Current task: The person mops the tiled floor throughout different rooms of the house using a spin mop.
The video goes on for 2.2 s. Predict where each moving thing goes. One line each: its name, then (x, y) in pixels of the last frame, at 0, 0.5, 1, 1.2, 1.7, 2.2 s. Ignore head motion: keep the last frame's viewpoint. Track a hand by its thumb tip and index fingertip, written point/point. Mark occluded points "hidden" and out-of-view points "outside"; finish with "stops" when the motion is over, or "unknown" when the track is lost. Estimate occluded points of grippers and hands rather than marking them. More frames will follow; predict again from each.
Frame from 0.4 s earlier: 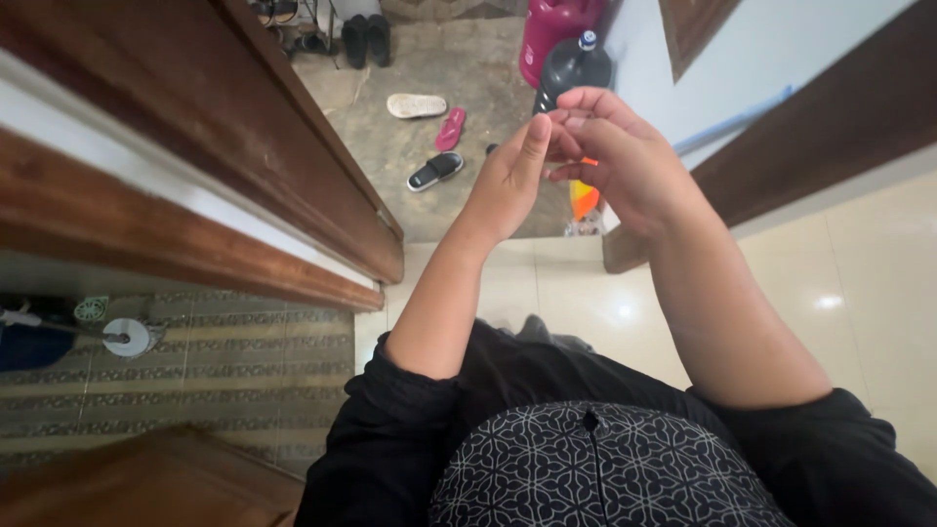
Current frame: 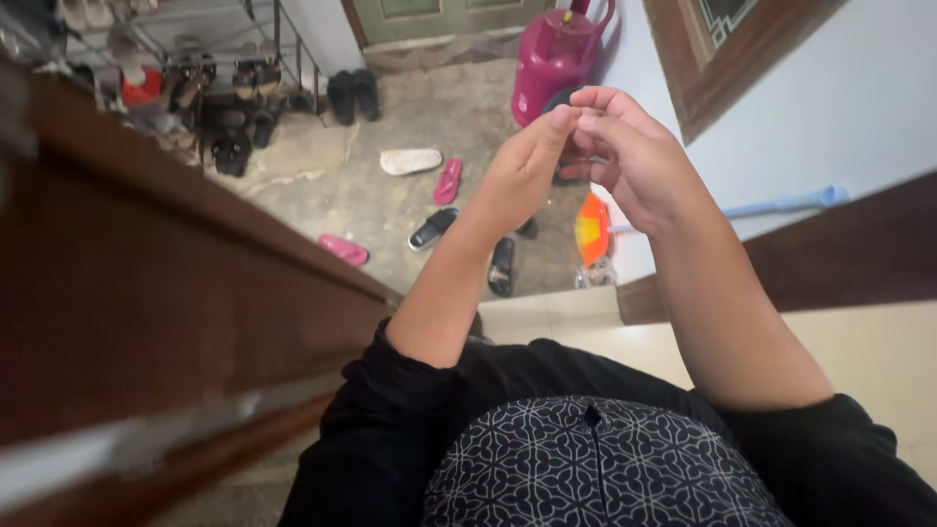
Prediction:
broom with light blue handle and orange head: (729, 212) (729, 212) (729, 212) (729, 212) (753, 228) (720, 183)
left hand: (558, 120)/(591, 133) outside/(599, 23) outside/(680, 19) (742, 27)/(730, 69) (759, 174)/(772, 177) (712, 181)/(753, 188)
right hand: (586, 120)/(574, 104) outside outside (738, 41)/(732, 42) (777, 211)/(786, 250) (783, 160)/(777, 183)

